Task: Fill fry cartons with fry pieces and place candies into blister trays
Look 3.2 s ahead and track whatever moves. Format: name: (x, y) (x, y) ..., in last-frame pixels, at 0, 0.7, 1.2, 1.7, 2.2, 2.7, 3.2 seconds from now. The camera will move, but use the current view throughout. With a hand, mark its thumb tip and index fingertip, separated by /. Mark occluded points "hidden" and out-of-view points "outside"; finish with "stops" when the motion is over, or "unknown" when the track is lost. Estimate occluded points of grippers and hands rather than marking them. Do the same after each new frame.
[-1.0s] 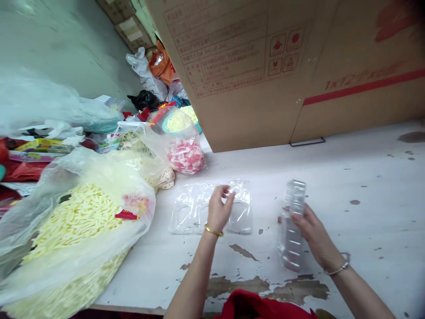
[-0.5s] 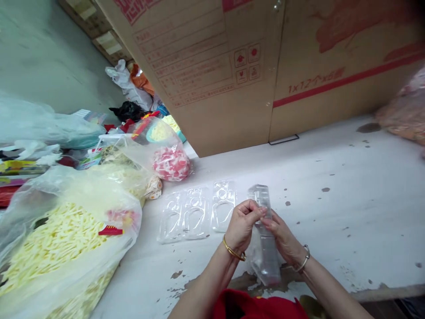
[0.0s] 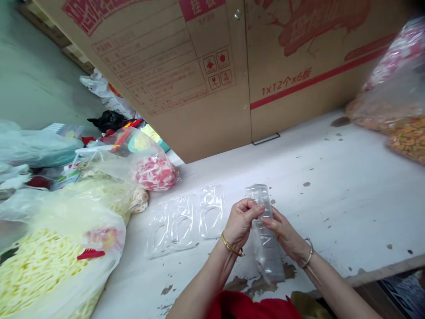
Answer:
stack of clear blister trays: (265, 234) (282, 220) (281, 236) (349, 219) (305, 228) (388, 212) (337, 208)
clear blister tray: hidden hidden hidden (281, 194) (288, 180) stops
clear blister tray: hidden hidden hidden hidden hidden (324, 178) (306, 172)
left hand: (264, 206)/(255, 214) (239, 193)/(236, 189) (282, 208)/(269, 215) (264, 171)/(255, 171) (316, 199)/(301, 206) (308, 155)/(302, 162) (316, 173)/(309, 172)
right hand: (263, 217)/(256, 206) (277, 210)/(279, 194) (281, 216)/(270, 206) (355, 204)/(344, 199) (303, 208)/(290, 196) (401, 200)/(383, 191) (340, 196)/(332, 182)

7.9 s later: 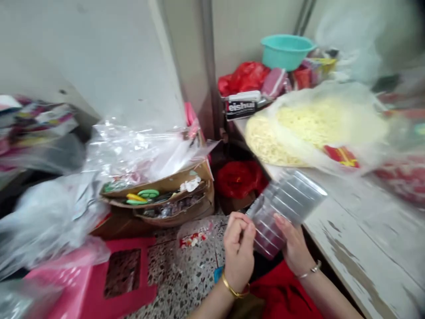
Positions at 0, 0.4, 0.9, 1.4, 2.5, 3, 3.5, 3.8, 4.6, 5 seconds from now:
stack of clear blister trays: (286, 211) (312, 236) (309, 244) (306, 252) hidden hidden hidden hidden hidden hidden
clear blister tray: hidden (279, 203) (112, 144) hidden hidden hidden hidden hidden hidden hidden
left hand: (251, 226)/(255, 239) (249, 208)/(248, 210) (111, 160)/(116, 167) (253, 207)/(255, 203) unknown
right hand: (279, 223)/(274, 217) (316, 233)/(305, 231) unknown

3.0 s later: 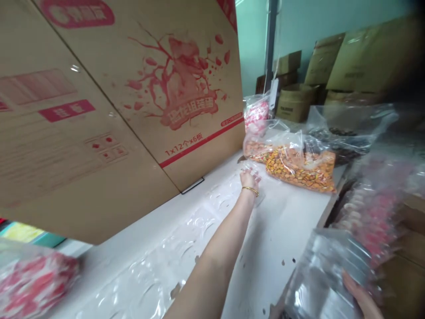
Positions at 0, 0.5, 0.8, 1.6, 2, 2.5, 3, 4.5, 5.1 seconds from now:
stack of clear blister trays: (329, 276) (287, 256) (282, 261) (319, 285) (401, 290) (321, 288) (314, 308) outside outside
clear blister tray: hidden hidden hidden hidden (297, 218) (300, 203) stops
right hand: (339, 274)/(333, 268) (290, 246)/(286, 238) (278, 245)/(281, 224) (317, 258)/(304, 257) (418, 278)/(406, 274) (323, 269)/(319, 243) (312, 285)/(297, 258) outside/(280, 296) outside/(352, 308)

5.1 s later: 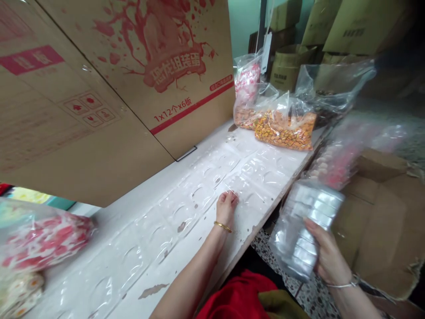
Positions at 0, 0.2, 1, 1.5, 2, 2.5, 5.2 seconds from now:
stack of clear blister trays: (305, 229) (278, 236) (249, 265) (246, 266) (247, 270) (284, 248) hidden
left hand: (233, 191)/(231, 193) (237, 206)/(231, 199) (248, 235)/(245, 246) (244, 234)/(248, 248) (233, 244)/(232, 253) (216, 228)/(212, 222) unknown
right hand: (305, 222)/(302, 214) (274, 227)/(277, 211) (249, 248)/(244, 232) (252, 249)/(241, 237) (248, 254)/(245, 246) (278, 240)/(278, 225) unknown

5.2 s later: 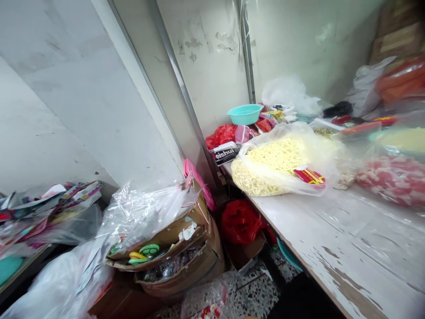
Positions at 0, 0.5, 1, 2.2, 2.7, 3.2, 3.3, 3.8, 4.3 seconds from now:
clear blister tray: hidden hidden hidden hidden hidden hidden hidden (344, 263) (369, 260)

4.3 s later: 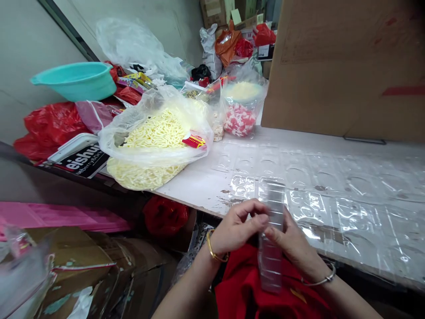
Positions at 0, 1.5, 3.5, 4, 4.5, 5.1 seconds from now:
stack of clear blister trays: (272, 235) (254, 240) hidden hidden hidden hidden
left hand: (262, 210)/(264, 211) (249, 211)/(246, 221) unknown
right hand: (264, 226)/(267, 199) (252, 225)/(247, 225) unknown

